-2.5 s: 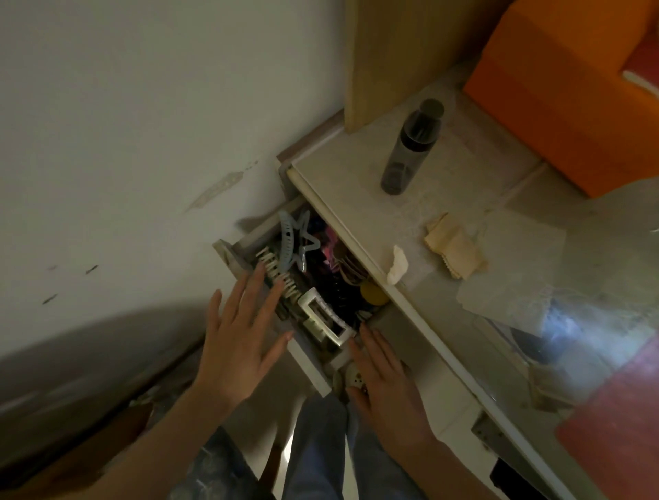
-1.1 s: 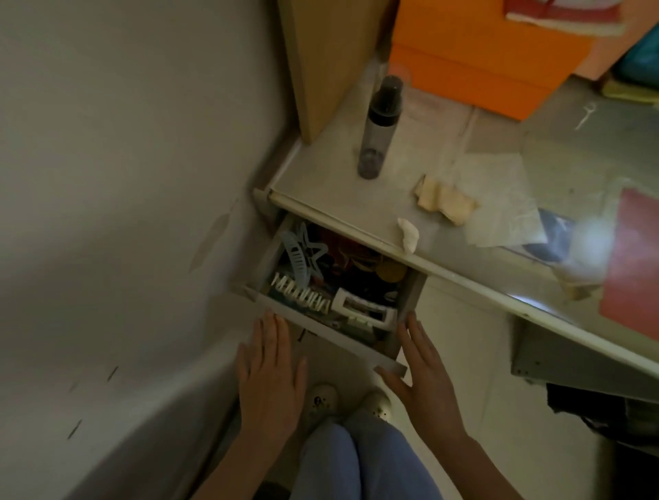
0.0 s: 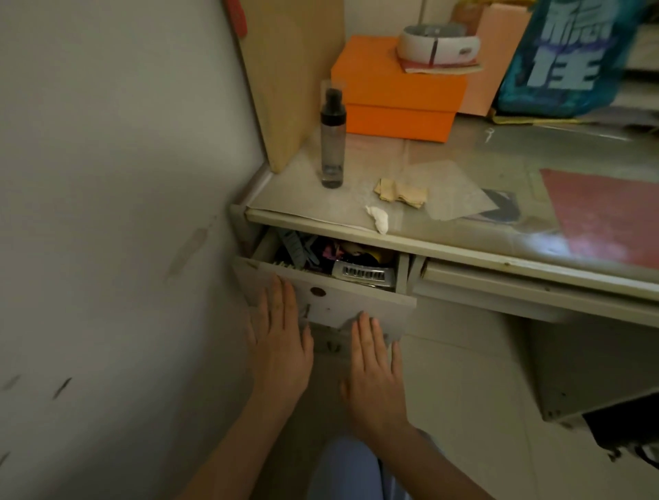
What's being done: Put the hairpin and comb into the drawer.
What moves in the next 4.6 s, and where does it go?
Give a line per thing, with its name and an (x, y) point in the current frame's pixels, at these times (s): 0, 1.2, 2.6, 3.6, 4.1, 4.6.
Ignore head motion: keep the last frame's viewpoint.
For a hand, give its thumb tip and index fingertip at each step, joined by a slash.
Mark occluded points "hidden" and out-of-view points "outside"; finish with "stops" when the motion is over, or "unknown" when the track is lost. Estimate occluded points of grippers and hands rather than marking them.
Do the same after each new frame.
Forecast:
white drawer with hair clips: (324, 283) (339, 255) stops
white drawer with purple and pink booklet: hidden (334, 288) (338, 290) (336, 299) (330, 308) (324, 321)
left hand: (305, 326)/(284, 290) (316, 278)/(311, 242) (323, 303)/(311, 300) (323, 314)/(318, 315) (314, 340)/(311, 347) (305, 340)/(299, 326)
right hand: (341, 393)/(357, 328) (348, 297)/(371, 254) (356, 319)/(364, 302) (344, 326)/(354, 321) (334, 337)/(329, 345) (328, 360)/(322, 363)

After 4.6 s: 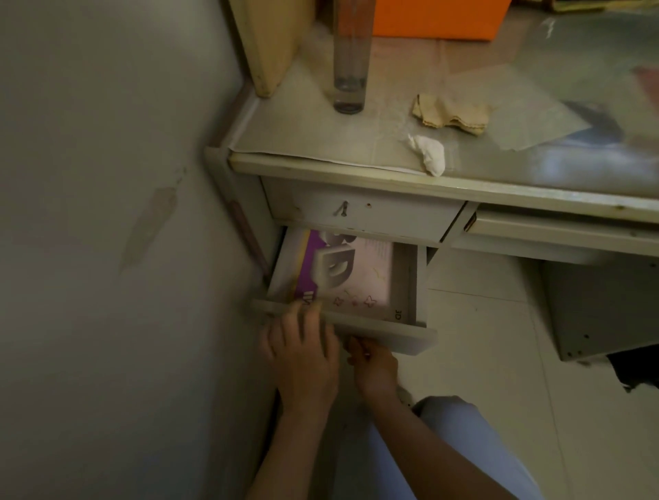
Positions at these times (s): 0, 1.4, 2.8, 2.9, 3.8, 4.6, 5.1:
left hand: (327, 323)/(316, 306) (341, 354)/(323, 337) unknown
right hand: (352, 338)/(344, 341) (384, 422)/(396, 352) unknown

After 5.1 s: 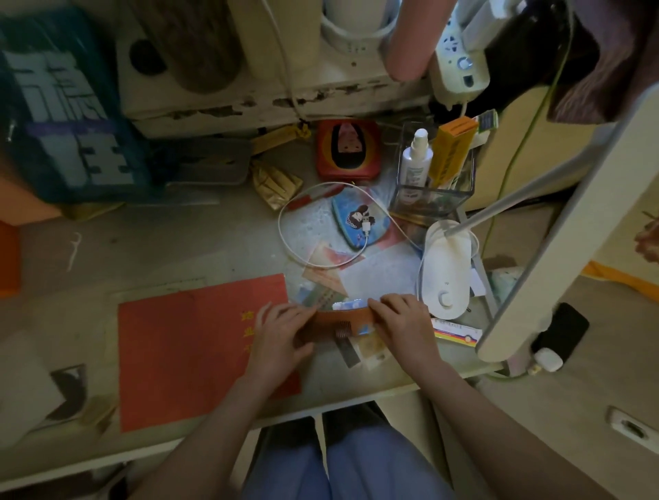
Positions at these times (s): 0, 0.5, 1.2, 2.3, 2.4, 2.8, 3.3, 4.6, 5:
brown wooden comb: (340, 324) (216, 374) outside (25, 493) (25, 496) (50, 480) (47, 480) hidden hidden
left hand: (313, 347)/(315, 304) (183, 409)/(174, 364) outside outside outside outside outside (97, 482)/(105, 432) (286, 367)/(285, 341)
right hand: (375, 330)/(373, 305) (253, 364)/(256, 341) outside (41, 491)/(31, 487) (51, 487)/(32, 489) (75, 467)/(53, 475) (63, 472)/(56, 457) (214, 437)/(202, 394) (346, 365)/(339, 321)

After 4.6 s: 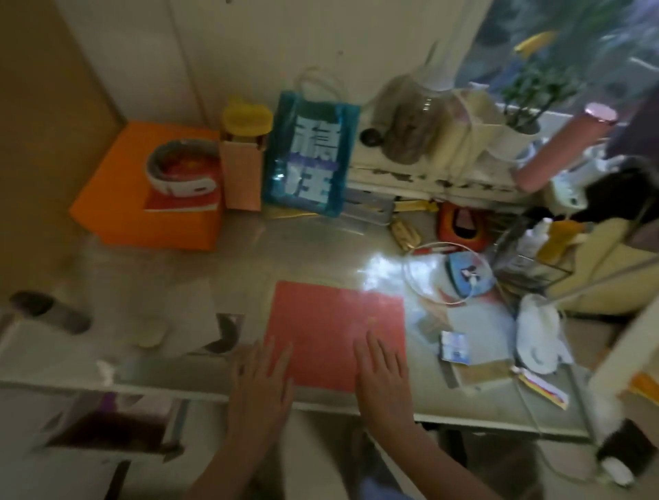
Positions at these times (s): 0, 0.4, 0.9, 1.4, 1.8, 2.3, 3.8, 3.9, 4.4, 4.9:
small blue and white hairpin pack: (454, 347) (454, 347) (459, 346) (445, 349) (348, 362) (159, 456) (126, 420) (122, 421) (110, 421) (110, 421)
left hand: (288, 384)/(289, 355) (428, 356)/(417, 343) (466, 360)/(444, 335) (437, 380)/(428, 341) (348, 384)/(331, 350) (138, 486)/(118, 454) (126, 451)/(97, 451) (125, 449)/(97, 449) (117, 447)/(87, 452) (119, 443)/(85, 445)
right hand: (364, 392)/(359, 355) (460, 382)/(461, 341) (465, 381)/(469, 342) (455, 379)/(455, 338) (354, 379)/(350, 352) (167, 486)/(162, 436) (131, 428)/(130, 404) (129, 422)/(129, 399) (140, 482)/(161, 424) (161, 455)/(181, 399)

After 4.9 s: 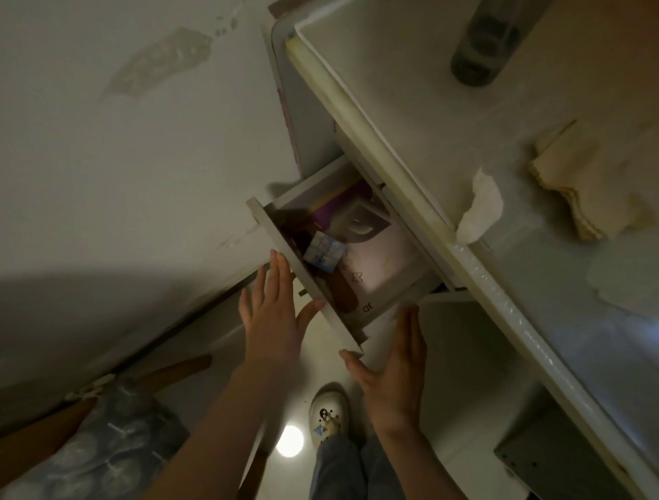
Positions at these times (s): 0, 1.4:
white drawer with purple and pink booklet: (342, 253) (380, 236)
left hand: (323, 297)/(280, 252) (346, 272)/(348, 230)
right hand: (339, 348)/(405, 303) (358, 303)/(378, 267)

